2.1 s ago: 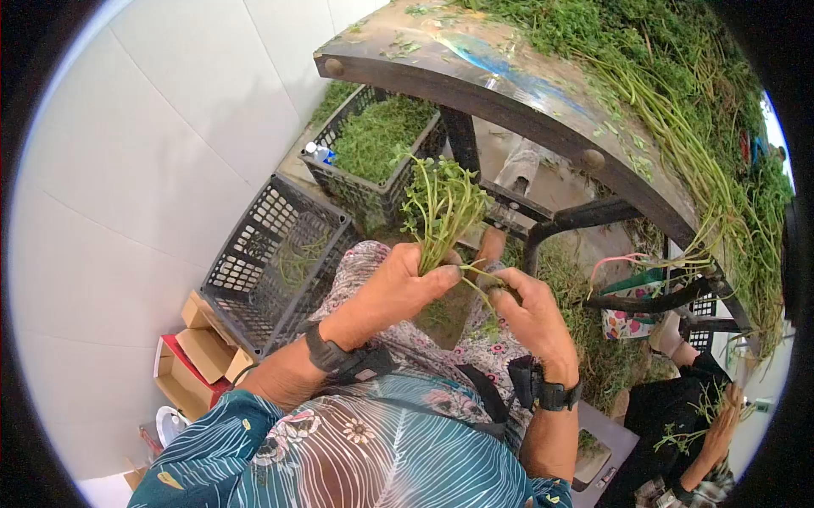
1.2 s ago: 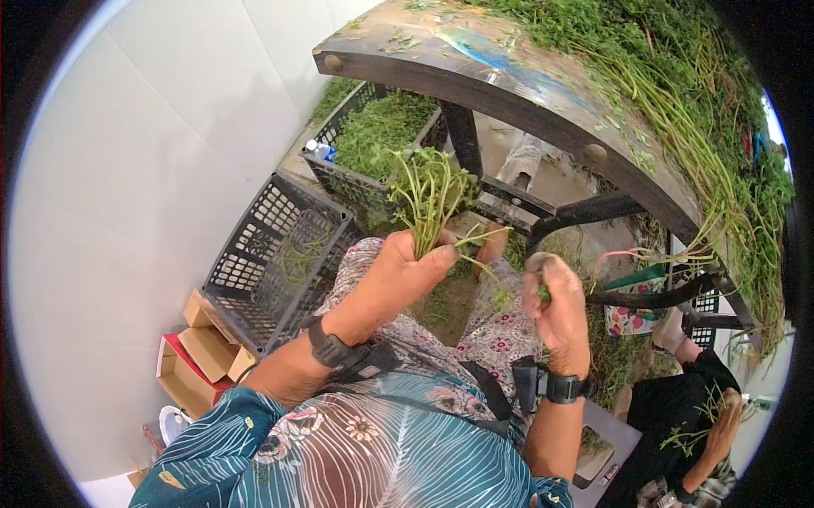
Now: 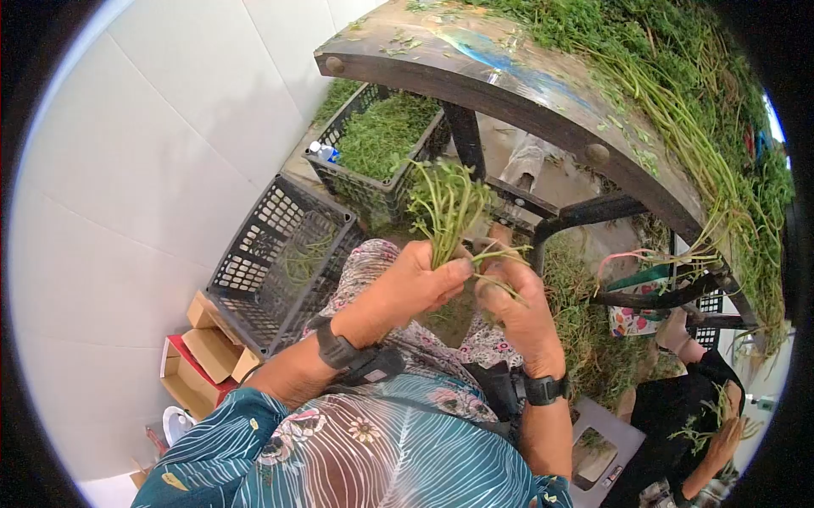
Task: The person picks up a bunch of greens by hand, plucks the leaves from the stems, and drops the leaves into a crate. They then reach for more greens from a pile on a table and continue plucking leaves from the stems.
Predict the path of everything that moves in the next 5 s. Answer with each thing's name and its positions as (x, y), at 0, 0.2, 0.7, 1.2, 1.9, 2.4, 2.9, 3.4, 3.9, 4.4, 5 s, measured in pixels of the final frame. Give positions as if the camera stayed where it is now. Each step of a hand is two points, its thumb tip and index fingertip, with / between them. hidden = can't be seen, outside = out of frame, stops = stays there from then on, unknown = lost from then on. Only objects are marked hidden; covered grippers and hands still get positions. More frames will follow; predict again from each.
bunch of green stems: (448, 221) (442, 216) (383, 211) (413, 213) (451, 221) (434, 217) (434, 220) (447, 220) (456, 232) (442, 224) (435, 218)
handful of plucked leaves: hidden hidden (590, 286) (628, 259) (553, 267) (500, 272) (508, 267) (530, 280) (504, 299) (546, 275) (545, 292)
left hand: (468, 264)/(465, 277) (464, 252)/(467, 263) (405, 214)/(414, 228) (433, 239)/(440, 254) (466, 265)/(469, 231) (452, 262)/(453, 260) (452, 268)/(454, 259) (459, 271)/(461, 273) (467, 279)/(470, 281) (452, 253)/(455, 259) (444, 240)/(450, 245)
right hand: (486, 280)/(481, 257) (508, 256)/(505, 243) (608, 253)/(604, 245) (652, 227)/(647, 214) (469, 251)/(473, 245) (496, 249)/(495, 240) (495, 263)/(494, 250) (536, 258)/(534, 248) (496, 267)/(488, 265) (550, 243)/(547, 231) (551, 268)/(546, 260)

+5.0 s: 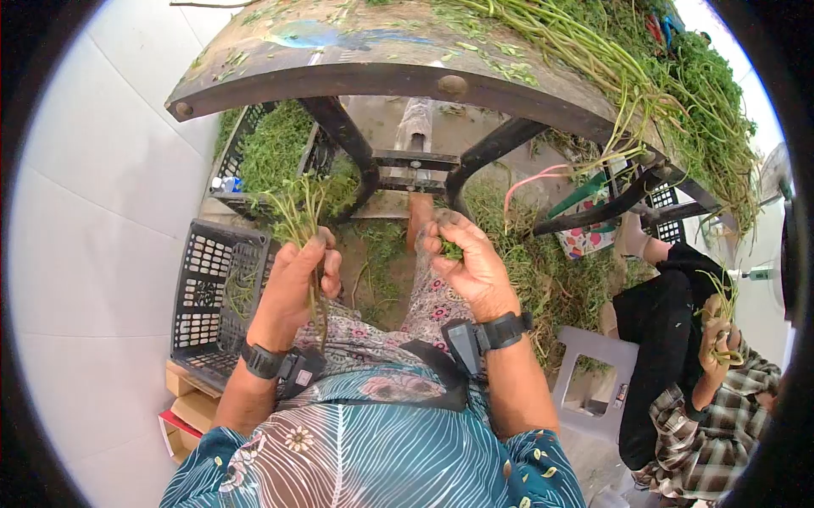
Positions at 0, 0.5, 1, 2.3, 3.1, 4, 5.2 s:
bunch of green stems: (303, 218) (293, 217) (312, 158) (356, 149) (503, 146) (575, 206) (635, 131)
handful of plucked leaves: (450, 249) (476, 247) hidden (464, 250) (477, 277) hidden hidden
left hand: (318, 236)/(329, 238) (310, 233)/(323, 234) (341, 181)/(348, 175) (364, 177)/(384, 196) (506, 251)/(517, 248) (539, 362)/(453, 398) (614, 165)/(595, 169)
right hand: (447, 222)/(441, 215) (475, 225)/(473, 225) (357, 292)/(330, 270) (465, 230)/(460, 226) (478, 258)/(472, 248) (533, 249)/(535, 194) (594, 213)/(600, 195)

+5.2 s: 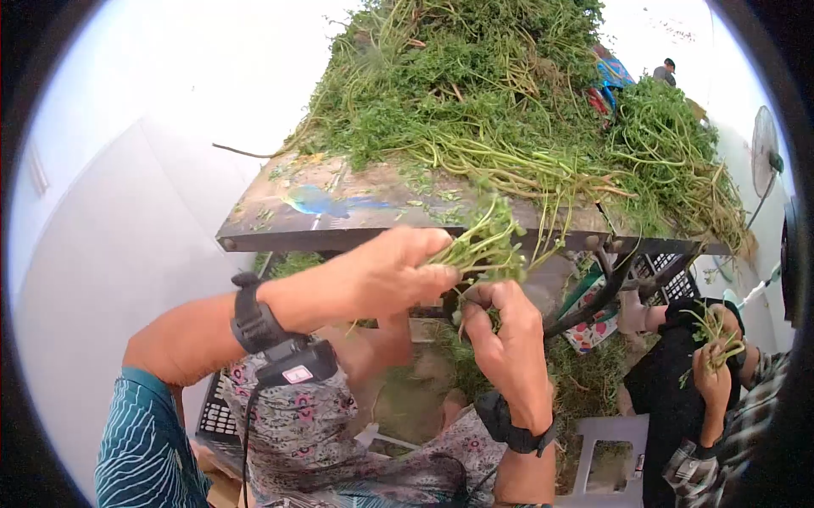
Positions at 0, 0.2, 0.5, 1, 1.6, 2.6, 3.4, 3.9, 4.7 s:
bunch of green stems: (478, 248) (500, 221) (524, 222) (514, 255) (475, 237) (475, 240) (479, 251) stops
handful of plucked leaves: hidden hidden (530, 332) (547, 308) hidden (541, 300) hidden hidden (514, 309)
left hand: (454, 279)/(454, 284) (462, 250)/(461, 261) (507, 248)/(505, 257) (503, 289)/(500, 295) (476, 258)/(468, 266) (467, 266)/(449, 279) (469, 282)/(464, 290) (474, 265)/(461, 279) (471, 271)/(460, 285)
right hand: (476, 311)/(477, 298) (501, 289)/(495, 280) (534, 301)/(531, 287) (556, 293)/(543, 295) (495, 293)/(499, 293) (547, 273)/(545, 270) (510, 284)/(510, 278) (525, 312)/(519, 317) (491, 306)/(492, 297)

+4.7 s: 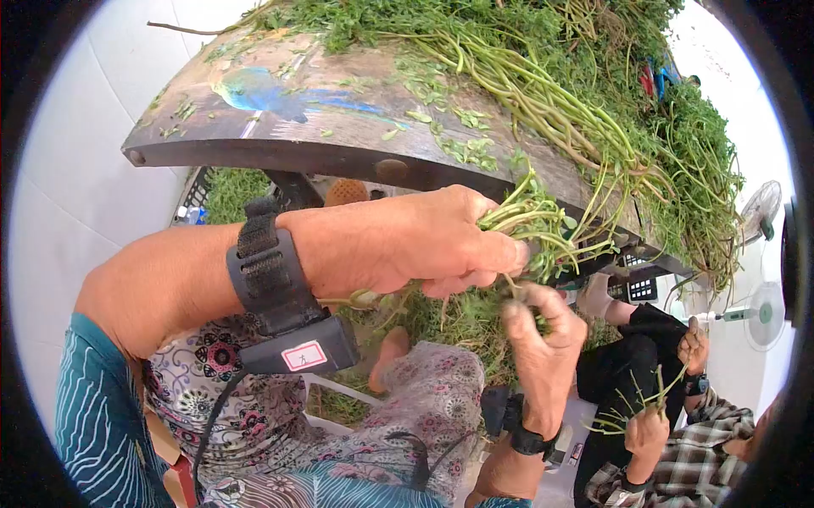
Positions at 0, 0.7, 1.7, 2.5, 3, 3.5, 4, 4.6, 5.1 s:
bunch of green stems: (524, 229) (536, 251) (517, 205) (530, 270) (536, 257) (524, 275) (514, 271) (513, 275) (518, 290)
handful of plucked leaves: (541, 324) (518, 317) hidden (608, 348) (582, 335) (582, 354) (571, 323) (598, 315) (614, 310)
left hand: (508, 266)/(482, 280) (532, 291)/(517, 302) (529, 238)/(518, 263) (501, 319)/(495, 310) (515, 284)/(512, 279) (501, 301)/(502, 294) (503, 303)/(489, 305) (496, 300)/(489, 300) (499, 298)/(490, 309)
right hand: (510, 311)/(512, 295) (541, 291)/(532, 284) (524, 315)/(531, 299) (580, 322)/(601, 293) (559, 300)/(575, 293) (580, 324)/(578, 309) (541, 303)/(548, 278) (550, 297)/(553, 280) (630, 282)/(623, 273)

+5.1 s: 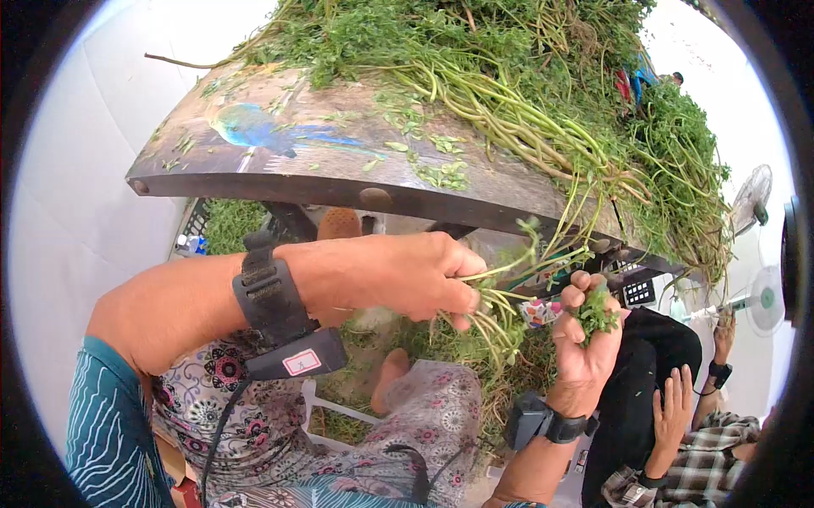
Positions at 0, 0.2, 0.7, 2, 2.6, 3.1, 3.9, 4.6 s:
bunch of green stems: (491, 298) (500, 314) (488, 335) (487, 347) (490, 310) (489, 298) (483, 294) (481, 291)
handful of plucked leaves: (594, 312) (576, 335) hidden hidden (572, 335) (559, 366) (516, 364) hidden
left hand: (472, 307)/(468, 318) (485, 321)/(470, 335) (478, 327)/(448, 346) (477, 335)/(439, 343) (471, 306)/(450, 319) (455, 320)/(474, 319) (476, 325)/(465, 330) (475, 315)/(466, 322)
right hand: (608, 283)/(600, 276) (581, 300)/(577, 285) (505, 310)/(498, 307) (519, 329)/(525, 310) (589, 307)/(577, 304) (558, 332)/(555, 326) (490, 366)/(489, 340) (492, 341)/(492, 307)

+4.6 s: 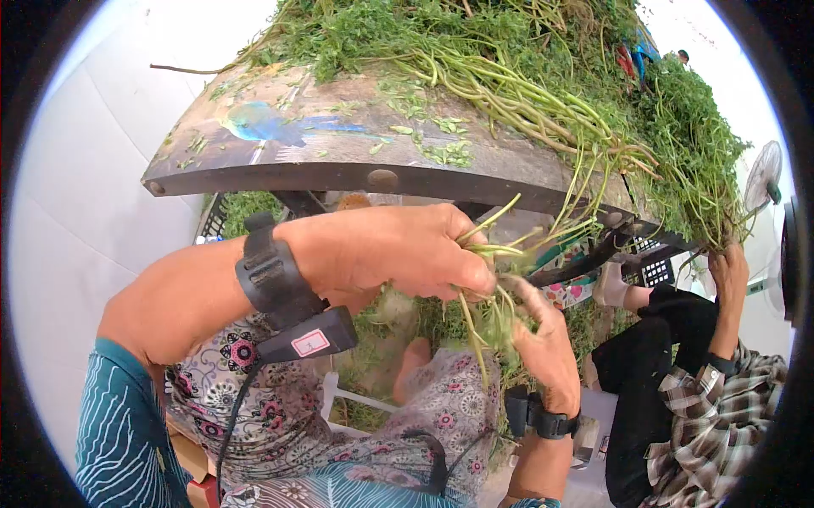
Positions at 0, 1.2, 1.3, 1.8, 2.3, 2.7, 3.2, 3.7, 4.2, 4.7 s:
bunch of green stems: (487, 260) (499, 230) (490, 219) (492, 244) (484, 254) (492, 263) (487, 246) (482, 259) (483, 254) (485, 247)
handful of plucked leaves: hidden (558, 326) (594, 333) (537, 342) (524, 299) (556, 311) (589, 325) (549, 292) (535, 310) (570, 299)
left hand: (482, 283)/(475, 292) (495, 254)/(489, 264) (482, 236)/(477, 248) (494, 263)/(475, 281) (484, 278)/(472, 296) (480, 292)/(463, 296) (478, 257)/(452, 281) (489, 279)/(458, 300) (490, 280)/(457, 303) (483, 266)/(457, 294)
right hand: (506, 316)/(505, 283) (569, 284)/(562, 280) (617, 293)/(603, 293) (536, 303)/(528, 298) (505, 292)/(515, 272) (520, 289)/(521, 270) (610, 285)/(597, 297) (534, 289)/(535, 267) (522, 288)/(514, 272) (572, 279)/(571, 261)

